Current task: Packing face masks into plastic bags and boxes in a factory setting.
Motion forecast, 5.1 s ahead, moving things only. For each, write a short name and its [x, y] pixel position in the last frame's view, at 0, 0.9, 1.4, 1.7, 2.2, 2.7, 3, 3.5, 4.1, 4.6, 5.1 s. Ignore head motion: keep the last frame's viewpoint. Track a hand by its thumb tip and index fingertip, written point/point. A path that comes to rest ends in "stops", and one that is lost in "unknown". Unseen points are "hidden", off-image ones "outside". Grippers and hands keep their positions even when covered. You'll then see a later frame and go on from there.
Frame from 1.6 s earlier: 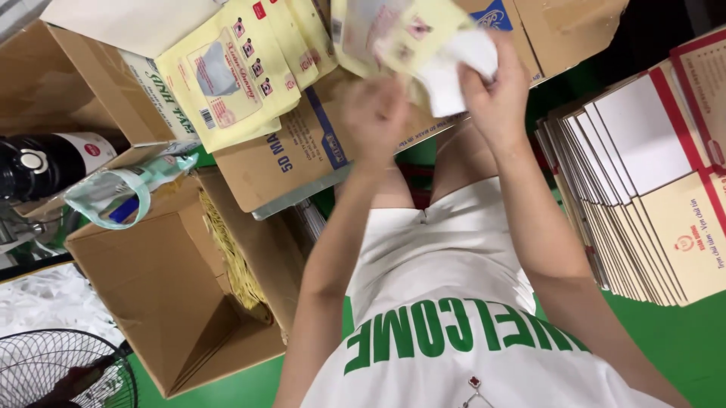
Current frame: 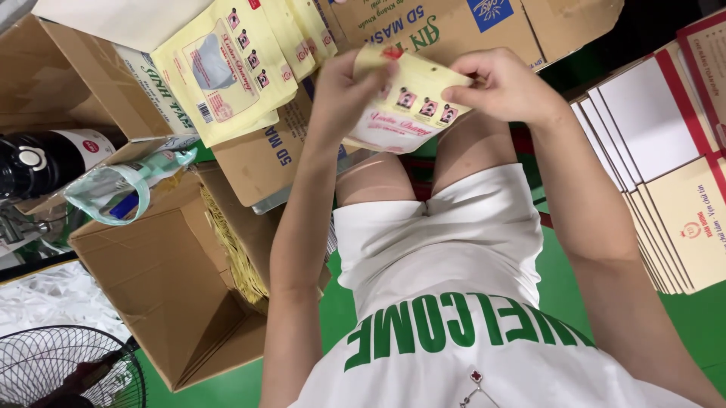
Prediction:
yellow plastic mask bag: [403, 104] outside outside stops
left hand: [388, 64]/[390, 67] [432, 79]/[403, 34] [432, 94]/[422, 59] [405, 107]/[404, 77] [276, 119]/[266, 115] [276, 134]/[247, 124] [282, 137]/[254, 125] [270, 141]/[249, 132] [273, 139]/[253, 130] [272, 145]/[253, 137] [266, 143]/[249, 136]
right hand: [451, 96]/[444, 87] outside unknown

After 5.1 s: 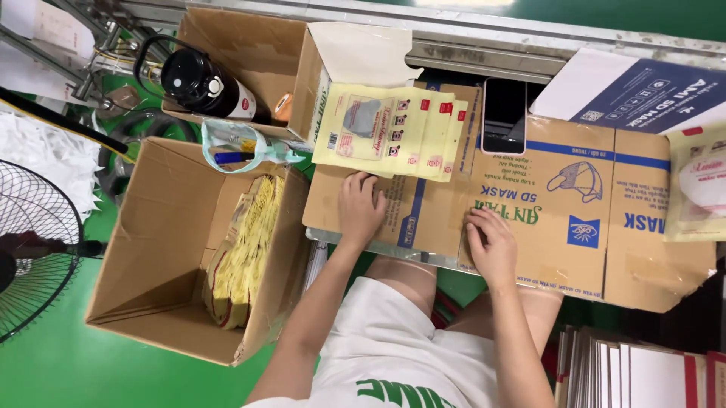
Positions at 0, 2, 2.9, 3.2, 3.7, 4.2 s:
stack of white face masks: hidden hidden [527, 239] [509, 245] [516, 214] [513, 220]
right hand: [471, 225]/[471, 219] [484, 226]/[486, 216] [507, 251]/[572, 209] [494, 246]/[561, 212] [543, 238]/[555, 232] [495, 248]/[548, 207]

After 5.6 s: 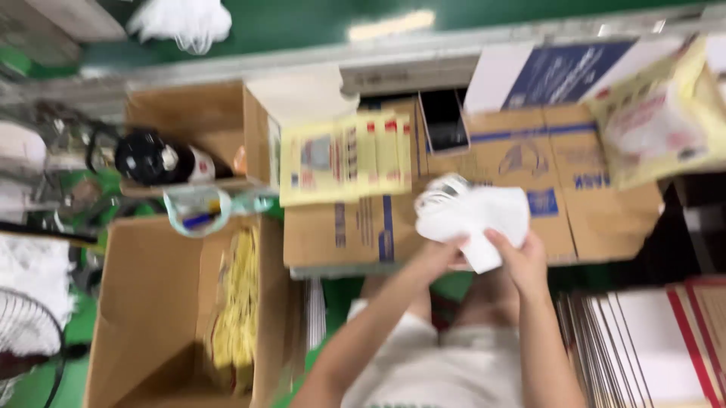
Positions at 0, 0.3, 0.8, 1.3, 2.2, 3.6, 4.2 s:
yellow plastic mask bag: [327, 159] [327, 159] [327, 159] [325, 139] [461, 179] [418, 247] [430, 242]
stack of white face masks: [476, 218] [485, 199] [468, 176] [486, 198] [521, 211] [487, 254] [428, 252]
left hand: [469, 242]/[471, 239] [470, 229]/[454, 179] [463, 210]/[449, 187] [368, 146]/[358, 137] [479, 226]/[477, 214] [480, 228]/[467, 227] [474, 210]/[460, 218]
right hand: [493, 227]/[502, 209] [478, 232]/[512, 189] [484, 216]/[511, 188] [495, 216]/[507, 202] [507, 207]/[538, 196] [479, 243]/[490, 201] [476, 257]/[472, 239]

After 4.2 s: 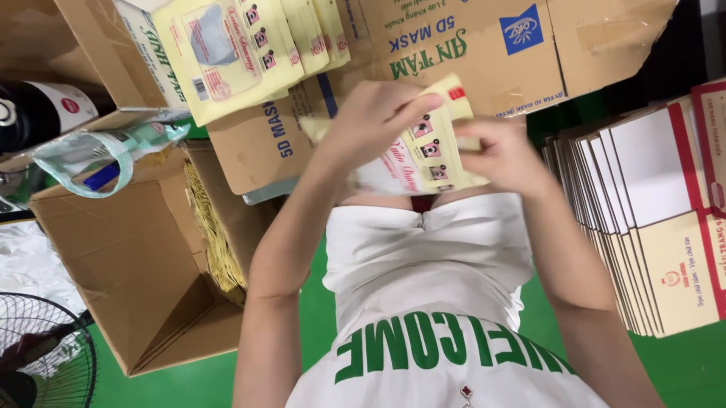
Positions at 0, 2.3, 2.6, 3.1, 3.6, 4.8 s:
yellow plastic mask bag: [403, 145] outside stops
yellow plastic mask bag: [225, 48] [225, 48] [225, 48] [225, 48] [225, 48] [240, 39]
stack of white face masks: hidden hidden hidden [479, 44] [459, 70] [475, 59]
right hand: [452, 160]/[444, 138] [433, 60]/[435, 31] [411, 85]/[408, 61] [479, 70]/[498, 28] [443, 118]/[503, 30] [482, 77]/[492, 59]

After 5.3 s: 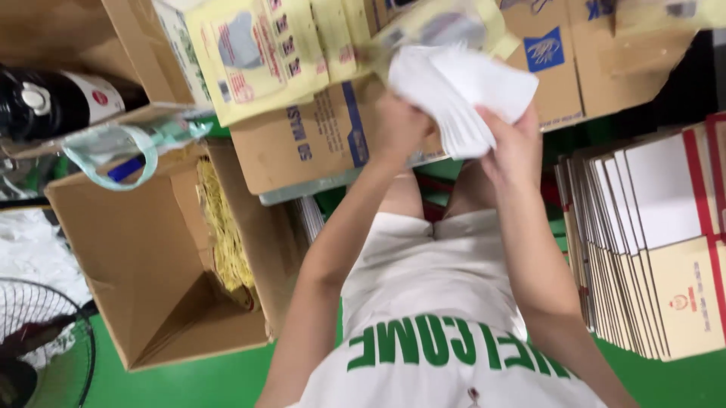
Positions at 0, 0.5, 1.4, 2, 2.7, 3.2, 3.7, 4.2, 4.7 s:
yellow plastic mask bag: [442, 32] [439, 112] [422, 156] [427, 156] [417, 166] [447, 95] outside outside outside
stack of white face masks: [463, 93] [486, 135] [459, 132] [415, 177] hidden hidden hidden hidden hidden
left hand: [438, 109]/[426, 91] [441, 128]/[424, 82] [426, 152]/[421, 141] [403, 123]/[407, 120] [433, 143]/[431, 133] [415, 111]/[414, 115] outside [584, 56]/outside [426, 143]/[416, 108]
right hand: [481, 111]/[503, 79] [492, 127]/[510, 101] [470, 160]/[468, 142] [480, 153]/[471, 129] [456, 157]/[462, 152] [606, 77]/[623, 63] outside [627, 8]/[645, 11] [450, 99]/[455, 99]

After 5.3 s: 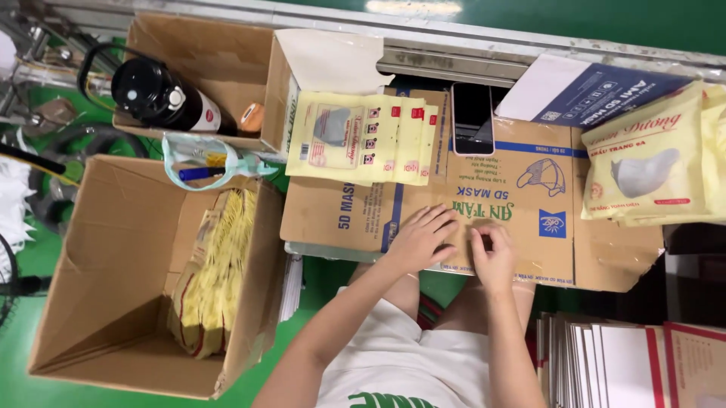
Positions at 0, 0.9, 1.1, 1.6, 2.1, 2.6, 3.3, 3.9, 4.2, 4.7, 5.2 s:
left hand: [454, 250]/[456, 223] [454, 251]/[455, 223] [454, 251]/[455, 223] [454, 251]/[455, 223] [453, 251]/[454, 223] [418, 157]/[409, 130] [450, 48]/[450, 45] [491, 265]/[497, 180] [509, 258]/[508, 192] [481, 263]/[485, 206] [475, 246]/[480, 205]
right hand: [474, 231]/[480, 233] [473, 231]/[480, 233] [473, 231]/[480, 233] [473, 232]/[480, 233] [473, 231]/[479, 233] [472, 230]/[480, 232] [481, 230]/[487, 227] [505, 255]/[523, 232] [488, 250]/[540, 214] [471, 260]/[525, 218] [557, 244]/[601, 217]

